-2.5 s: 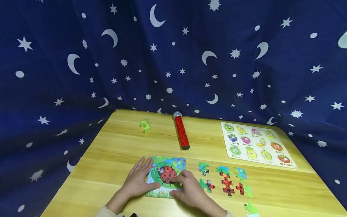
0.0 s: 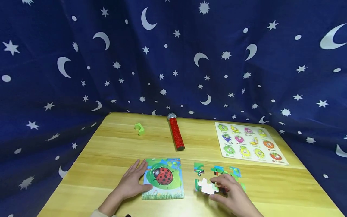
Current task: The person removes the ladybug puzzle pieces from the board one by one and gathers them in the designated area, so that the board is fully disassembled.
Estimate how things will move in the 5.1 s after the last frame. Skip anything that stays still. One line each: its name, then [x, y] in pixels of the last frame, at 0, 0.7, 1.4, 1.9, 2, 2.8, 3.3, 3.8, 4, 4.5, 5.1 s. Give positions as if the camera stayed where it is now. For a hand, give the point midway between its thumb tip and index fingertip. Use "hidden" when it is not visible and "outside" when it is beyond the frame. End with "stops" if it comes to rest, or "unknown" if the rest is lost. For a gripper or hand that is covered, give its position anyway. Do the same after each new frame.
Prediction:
jigsaw edge piece with grass and ladybug legs: [208, 187] [227, 203] stops
right hand: [213, 191] [233, 206] [235, 211] [236, 210] [237, 210] [236, 209] [235, 208] [235, 204] [223, 197] [169, 191] [162, 193]

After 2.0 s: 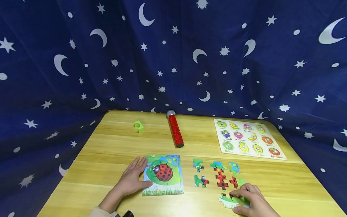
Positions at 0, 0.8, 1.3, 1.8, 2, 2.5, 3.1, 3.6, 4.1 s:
right hand: [236, 205] [235, 204] [235, 203] [234, 199] [223, 192] [169, 187] [162, 190] [158, 189] [159, 190]

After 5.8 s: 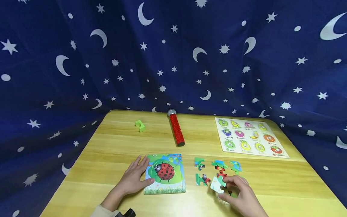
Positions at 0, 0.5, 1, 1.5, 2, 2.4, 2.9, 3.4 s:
jigsaw corner piece with grass and dark green leaf: [217, 185] [207, 197] [202, 200] stops
right hand: [224, 191] [214, 203] [208, 205] stops

